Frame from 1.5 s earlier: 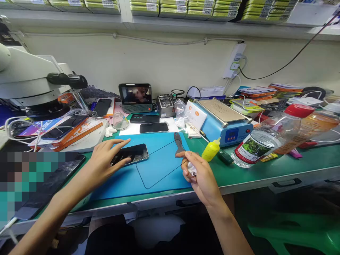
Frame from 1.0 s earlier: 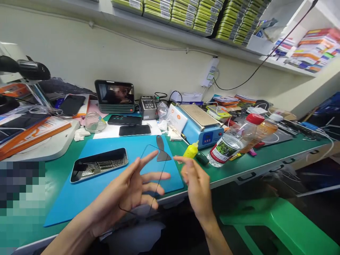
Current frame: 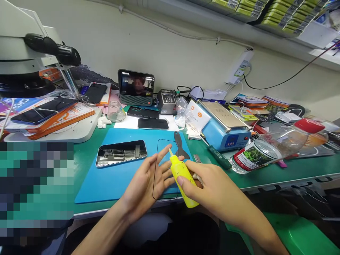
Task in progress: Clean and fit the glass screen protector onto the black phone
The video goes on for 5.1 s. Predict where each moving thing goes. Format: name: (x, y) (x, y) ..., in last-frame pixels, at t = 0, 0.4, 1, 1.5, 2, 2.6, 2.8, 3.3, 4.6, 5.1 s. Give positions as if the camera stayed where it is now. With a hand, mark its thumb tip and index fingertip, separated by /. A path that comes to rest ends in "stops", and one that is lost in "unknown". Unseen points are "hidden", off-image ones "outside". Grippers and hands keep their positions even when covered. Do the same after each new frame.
clear glass screen protector with black border: (166, 169) (166, 169) (165, 170) (165, 170) (164, 171) (163, 168) (163, 170) (161, 171) (157, 180) (155, 179)
yellow squeeze bottle: (183, 181) (185, 178) (180, 180) (189, 179) (180, 178) (199, 152) (204, 153) stops
white cleaning wipe: (196, 177) (199, 174) (193, 176) (203, 175) (193, 174) (213, 158) (215, 163) (231, 174) (157, 154) (156, 151)
left hand: (159, 153)/(169, 147) (160, 153)/(169, 145) (159, 154)/(167, 146) (159, 152)/(168, 145) (158, 154)/(168, 147) (154, 150)/(166, 145) (155, 150)/(161, 145) (153, 151)/(161, 143) (155, 150)/(168, 145) (160, 150)/(169, 151)
right hand: (176, 174)/(189, 186) (177, 171)/(190, 181) (173, 173)/(190, 186) (180, 172)/(195, 188) (173, 171)/(188, 184) (196, 152)/(196, 152) (200, 154)/(203, 154) (225, 169)/(223, 152) (161, 157)/(156, 156) (163, 151)/(156, 152)

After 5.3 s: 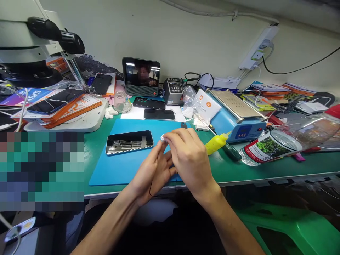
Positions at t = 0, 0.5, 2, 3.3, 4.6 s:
white cleaning wipe: (163, 138) (161, 145) (162, 136) (175, 150) (160, 180)
left hand: (166, 139)/(178, 138) (161, 142)/(172, 133) (160, 141)/(174, 132) (156, 138)/(167, 131) (154, 138)/(167, 130)
right hand: (170, 138)/(163, 138) (169, 148)/(160, 146) (166, 136)/(161, 136) (180, 156)/(173, 152) (170, 188)/(158, 180)

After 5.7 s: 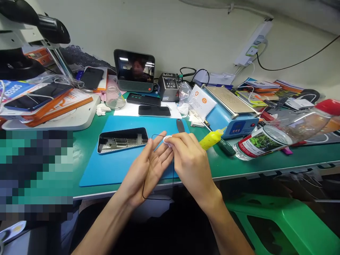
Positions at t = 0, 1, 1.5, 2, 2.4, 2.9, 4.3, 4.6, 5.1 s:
clear glass screen protector with black border: (159, 167) (161, 169) (202, 179) (161, 165) (161, 166) (159, 165) stops
white cleaning wipe: (167, 140) (179, 137) (167, 156) (164, 210) (169, 170) (209, 190) (194, 200) (200, 183) (199, 154)
right hand: (173, 143)/(165, 141) (185, 142)/(177, 138) (178, 163)/(166, 159) (186, 217)/(169, 217) (183, 181)/(170, 175) (220, 197)/(214, 188) (207, 207)/(198, 209) (206, 187)/(211, 181) (200, 159)/(203, 147)

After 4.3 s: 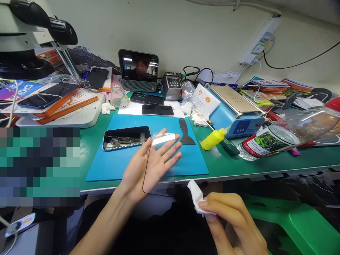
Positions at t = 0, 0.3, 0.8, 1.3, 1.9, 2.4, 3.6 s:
clear glass screen protector with black border: (161, 163) (160, 163) (161, 162) (161, 162) (155, 161) (137, 172) (160, 148)
white cleaning wipe: (197, 197) (203, 181) (202, 153) (192, 146) (192, 146) (192, 146) hidden
left hand: (153, 136)/(163, 129) (154, 137)/(166, 131) (154, 136)/(166, 128) (153, 136)/(166, 128) (174, 177)/(164, 130) (152, 207)/(152, 147) (118, 146)/(114, 116)
right hand: (210, 205)/(201, 206) (209, 185)/(215, 179) (203, 158)/(206, 146) (208, 156)/(201, 147) (218, 176)/(197, 149) (163, 203)/(161, 152) (175, 157)/(178, 129)

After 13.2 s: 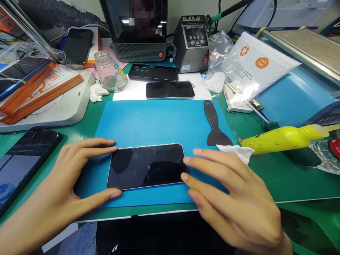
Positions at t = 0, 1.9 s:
right hand: (196, 183)/(185, 179) (180, 169)/(174, 142)

